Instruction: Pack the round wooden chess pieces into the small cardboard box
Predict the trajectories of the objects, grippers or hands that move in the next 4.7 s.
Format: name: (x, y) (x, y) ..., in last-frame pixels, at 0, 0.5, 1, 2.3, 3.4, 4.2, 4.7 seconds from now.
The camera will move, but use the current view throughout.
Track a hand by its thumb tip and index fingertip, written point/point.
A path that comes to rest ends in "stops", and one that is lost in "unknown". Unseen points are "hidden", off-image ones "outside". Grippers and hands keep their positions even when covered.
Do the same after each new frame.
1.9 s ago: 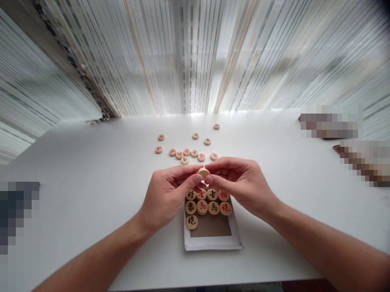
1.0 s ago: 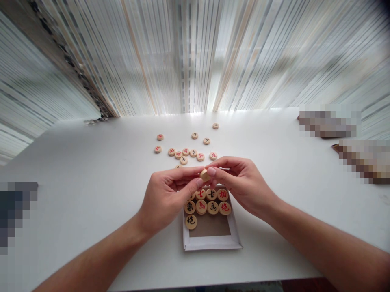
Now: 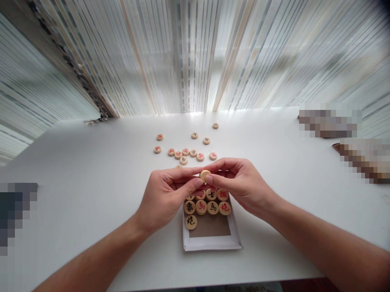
round wooden chess piece with black character: (205, 176) (204, 176) (206, 174) (201, 172) (201, 173) (202, 175) (200, 186)
left hand: (209, 183)/(209, 168) (211, 189)/(211, 169) (208, 181)/(206, 168) (202, 172)/(204, 163) (204, 173)/(204, 167) (204, 177)/(209, 185) (189, 166)/(197, 180)
right hand: (203, 185)/(203, 174) (202, 178)/(205, 179) (200, 194)/(203, 171) (203, 184)/(202, 164) (198, 184)/(199, 168) (202, 181)/(201, 175) (200, 193)/(197, 187)

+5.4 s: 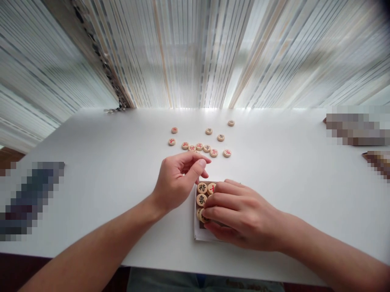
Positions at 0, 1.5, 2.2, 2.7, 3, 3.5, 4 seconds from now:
left hand: (205, 161)/(211, 166) (183, 142)/(189, 145) (181, 141)/(187, 144) (185, 143)/(189, 145) stops
right hand: (207, 219)/(203, 221) (248, 143)/(245, 156) (243, 143)/(241, 151) (242, 145)/(240, 153) stops

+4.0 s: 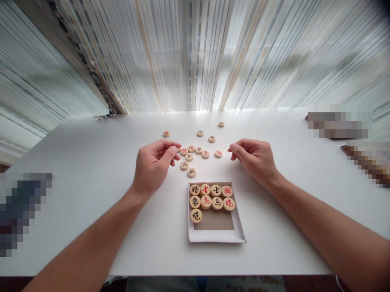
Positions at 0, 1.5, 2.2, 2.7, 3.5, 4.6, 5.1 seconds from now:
left hand: (176, 148)/(182, 148) (175, 146)/(180, 147) (160, 139)/(164, 138) (159, 138)/(164, 138) (161, 140)/(165, 141) (171, 153)/(176, 154) (155, 146)/(158, 140)

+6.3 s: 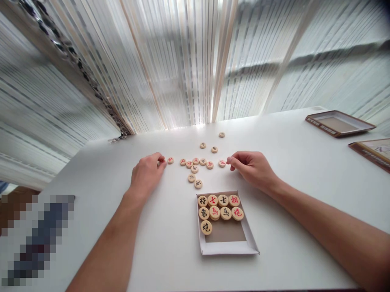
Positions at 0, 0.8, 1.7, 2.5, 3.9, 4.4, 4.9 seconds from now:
round wooden chess piece with red character: (182, 158) (206, 174) (213, 180) (214, 178) (218, 181) (217, 182) (214, 181)
left hand: (164, 163)/(166, 161) (207, 175)/(207, 171) (221, 183)/(217, 178) (219, 184)/(218, 172) (223, 193)/(223, 176) (227, 195)/(224, 180) (218, 183)/(218, 179)
right hand: (226, 159)/(231, 170) (217, 174)/(218, 185) (211, 184)/(212, 187) (213, 183)/(208, 175) (213, 199)/(216, 187) (212, 192)/(216, 193) (212, 198)/(211, 186)

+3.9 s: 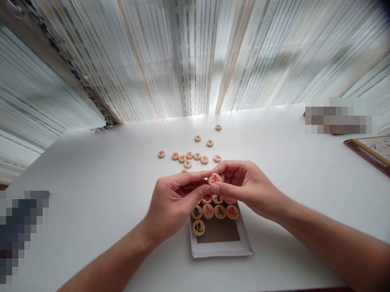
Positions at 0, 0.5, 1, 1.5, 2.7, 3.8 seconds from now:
round wooden chess piece with red character: (214, 180) (213, 182) (210, 180) (210, 177) stops
left hand: (218, 191)/(219, 173) (223, 194)/(220, 178) (213, 181)/(214, 176) (219, 188)/(214, 172) (210, 180)/(209, 169) (212, 187)/(212, 173)
right hand: (207, 200)/(211, 185) (206, 191)/(211, 192) (207, 199)/(206, 184) (209, 192)/(209, 175) (211, 184)/(209, 168) (208, 186)/(205, 178)

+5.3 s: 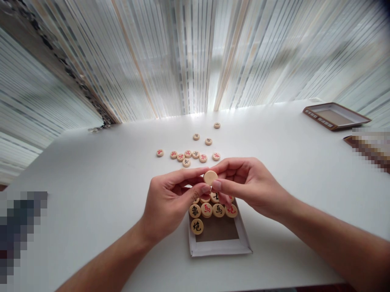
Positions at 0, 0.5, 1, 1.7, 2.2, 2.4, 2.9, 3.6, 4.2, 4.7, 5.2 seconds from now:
round wooden chess piece with red character: (211, 177) (215, 181) (211, 180) (207, 178) (206, 176) (205, 178) (211, 192) (212, 230) (210, 228) stops
left hand: (213, 187)/(213, 169) (215, 194)/(219, 175) (218, 197)/(215, 175) (214, 188)/(207, 172) (211, 185)/(205, 171) (212, 184)/(208, 174) (196, 169)/(200, 170) (198, 171)/(203, 174) (198, 171)/(202, 172) (198, 171)/(203, 172) (173, 152)/(178, 154)
right hand: (209, 198)/(208, 183) (208, 195)/(215, 188) (206, 202)/(211, 185) (212, 182)/(208, 182) (208, 184)/(207, 179) (209, 184)/(204, 180) (215, 195)/(213, 195) (215, 232)/(217, 240) (212, 229)/(217, 241) (212, 227)/(216, 239) (226, 156)/(227, 163)

